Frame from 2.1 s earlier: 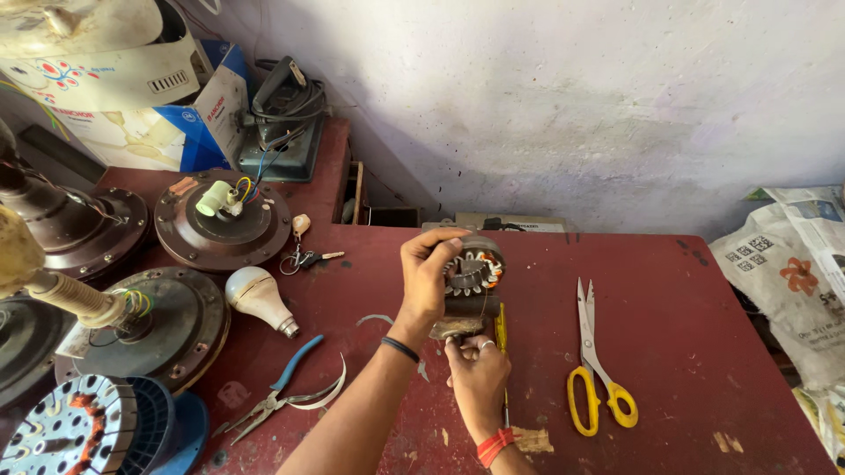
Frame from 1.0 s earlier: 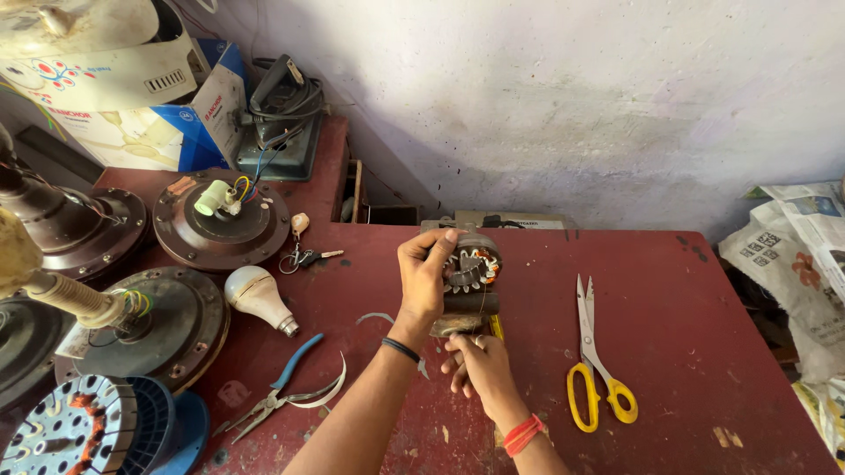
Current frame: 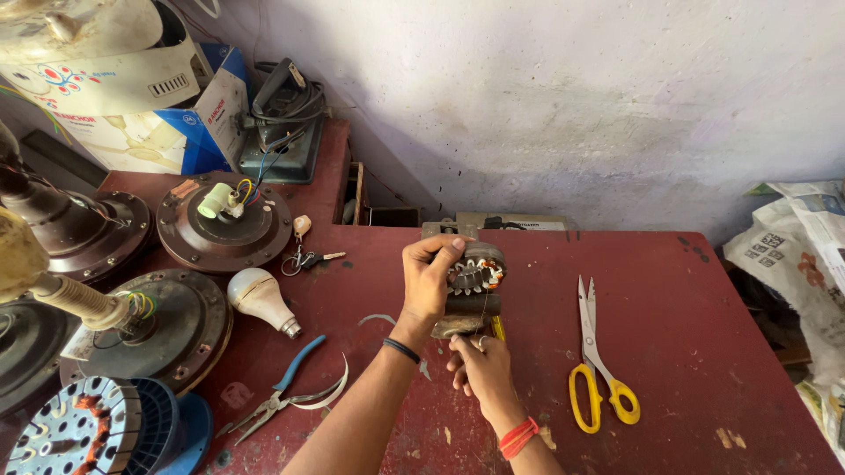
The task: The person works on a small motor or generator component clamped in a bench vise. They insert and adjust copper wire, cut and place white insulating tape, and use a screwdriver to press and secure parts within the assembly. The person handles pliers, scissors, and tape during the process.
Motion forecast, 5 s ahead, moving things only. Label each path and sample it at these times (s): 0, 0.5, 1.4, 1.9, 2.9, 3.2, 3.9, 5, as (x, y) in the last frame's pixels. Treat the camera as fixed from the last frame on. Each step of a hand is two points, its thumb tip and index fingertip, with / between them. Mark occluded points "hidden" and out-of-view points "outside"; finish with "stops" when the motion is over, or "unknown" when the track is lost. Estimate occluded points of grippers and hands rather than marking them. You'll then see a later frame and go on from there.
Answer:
left hand: (460, 240)/(472, 244) (450, 233)/(464, 239) (459, 240)/(470, 247) (449, 237)/(461, 242) (450, 240)/(463, 248) (447, 242)/(462, 248) (443, 240)/(463, 247) (440, 238)/(456, 247)

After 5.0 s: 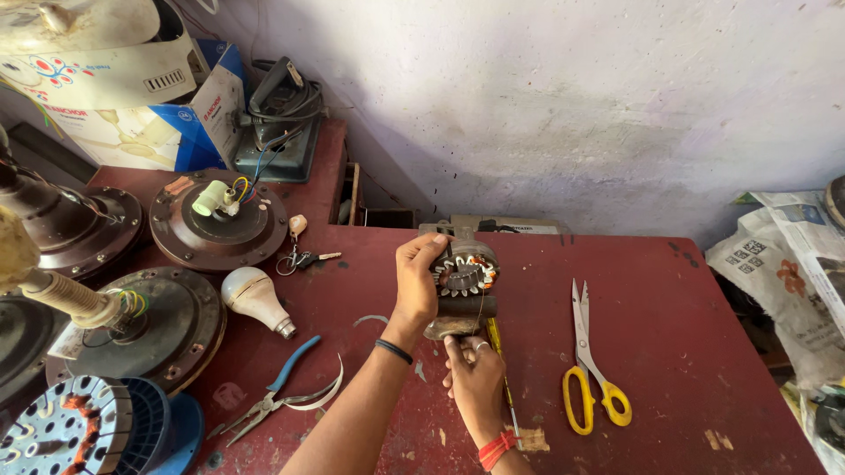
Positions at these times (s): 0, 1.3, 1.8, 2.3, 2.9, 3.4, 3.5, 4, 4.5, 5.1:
yellow-handled screwdriver: (498, 350) (498, 350) (498, 350) (497, 346) (567, 317) (513, 325) (504, 324) (457, 329) (527, 324) (481, 312)
right hand: (448, 340)/(449, 352) (450, 337)/(448, 352) (450, 336)/(452, 346) (491, 345)/(504, 329) (556, 332)/(560, 316) (508, 334)/(511, 320) (499, 334)/(501, 320) (455, 340)/(455, 324) (535, 320)/(534, 316) (473, 323)/(478, 308)

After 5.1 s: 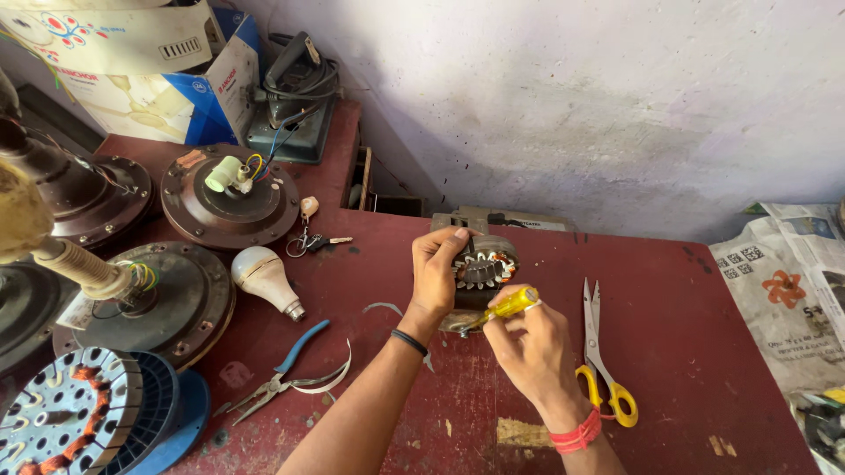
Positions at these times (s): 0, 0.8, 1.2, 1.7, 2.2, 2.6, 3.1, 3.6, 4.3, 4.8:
yellow-handled screwdriver: (503, 309) (458, 318) (548, 330) (538, 353) (547, 360) (547, 360) (547, 360) (547, 360) (535, 357) (524, 297)
right hand: (491, 319)/(498, 304) (460, 330)/(458, 315) (558, 326)/(553, 328) (537, 344)/(545, 349) (458, 339)/(469, 338) (456, 337)/(469, 343) (453, 339)/(468, 352) (467, 333)/(457, 345) (531, 340)/(544, 332) (523, 302)/(568, 262)

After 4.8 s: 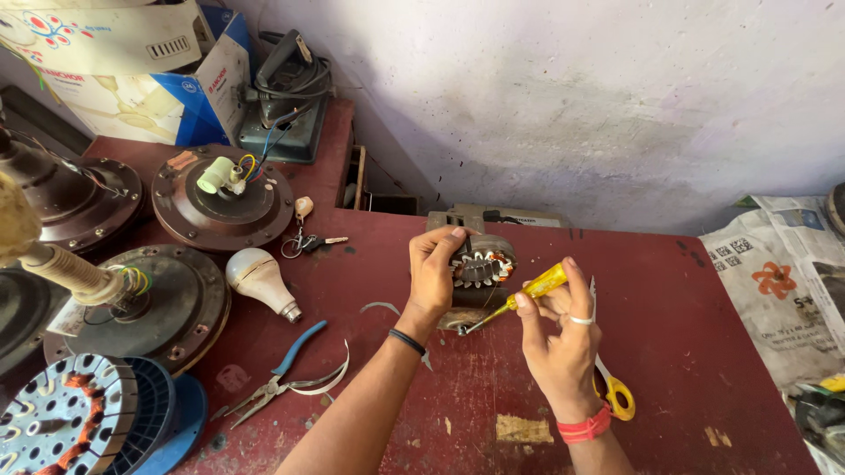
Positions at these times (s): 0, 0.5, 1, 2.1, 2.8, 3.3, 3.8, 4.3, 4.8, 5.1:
yellow-handled screwdriver: (526, 294) (509, 301) (518, 331) (548, 382) (548, 382) (547, 383) (553, 348) (533, 343) (496, 320) (471, 308)
metal bench vise: (473, 302) (472, 304) (475, 302) (475, 302) (474, 303) (473, 303) (473, 303) (473, 303) (466, 306) (451, 306)
right hand: (523, 300)/(568, 259) (506, 302)/(538, 272) (525, 341)/(527, 321) (474, 344)/(488, 342) (461, 333)/(454, 346) (539, 421)/(551, 393) (584, 395)/(549, 355) (525, 350)/(522, 345) (477, 325)/(483, 322) (454, 319)/(462, 319)

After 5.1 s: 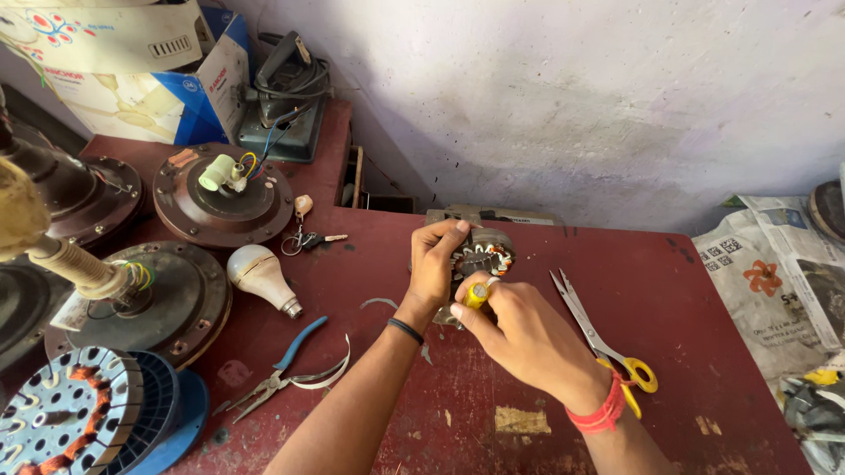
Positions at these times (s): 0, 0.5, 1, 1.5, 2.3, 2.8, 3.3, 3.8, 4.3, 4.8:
yellow-handled screwdriver: (475, 297) (460, 288) (454, 286) (408, 328) (458, 289) (500, 283) (514, 282) (517, 286) stops
metal bench vise: (454, 298) (447, 315) (445, 314) (482, 290) (443, 300) (465, 295) (473, 297) stops
left hand: (464, 223)/(479, 233) (465, 223)/(480, 234) (465, 223)/(481, 232) (464, 224)/(480, 231) (471, 230)/(484, 233) (473, 229)/(485, 232) (472, 228)/(484, 230) (466, 241)/(481, 227) (479, 242)/(485, 231) (475, 240)/(479, 244)
right hand: (458, 309)/(466, 309) (445, 300)/(462, 304) (440, 300)/(460, 302) (400, 352)/(405, 331) (441, 298)/(451, 292) (488, 283)/(489, 279) (507, 274)/(514, 281) (516, 274)/(531, 268) (521, 278)/(523, 294) (516, 279)/(512, 289)

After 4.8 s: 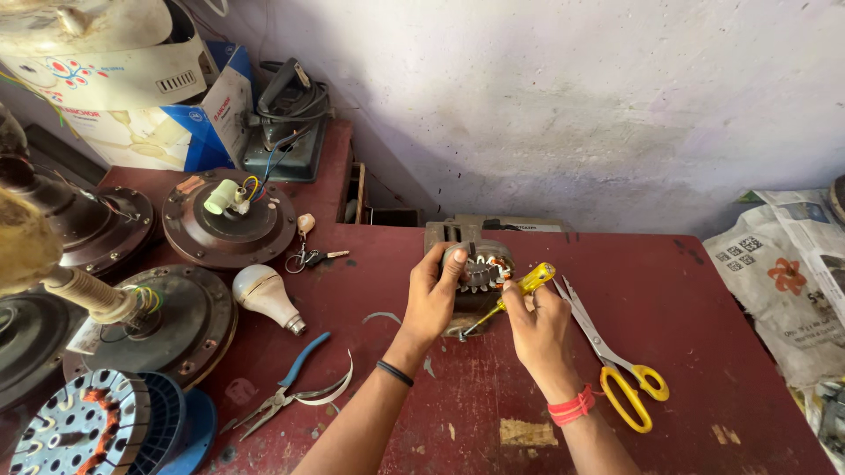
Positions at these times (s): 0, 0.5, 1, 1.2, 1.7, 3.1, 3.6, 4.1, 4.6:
round motor stator with copper windings: (481, 268) (479, 270) (472, 274) (473, 274) (477, 272) (485, 271) (478, 263) (473, 265) (430, 265)
yellow-handled screwdriver: (515, 294) (516, 295) (528, 303) (529, 302) (528, 301) (539, 304) (497, 306) (522, 314) (547, 375)
left hand: (464, 250)/(471, 253) (459, 252)/(470, 253) (447, 270)/(453, 253) (443, 278)/(450, 264) (449, 262)/(453, 269) (492, 259)/(489, 245) (484, 247)/(483, 237) (481, 250)/(479, 238) (403, 239)/(419, 234)
right hand: (510, 287)/(507, 297) (511, 288)/(509, 297) (528, 293)/(517, 300) (528, 291)/(519, 295) (528, 290)/(518, 296) (546, 290)/(537, 294) (485, 311)/(487, 316) (524, 305)/(516, 308) (534, 359)/(545, 369)

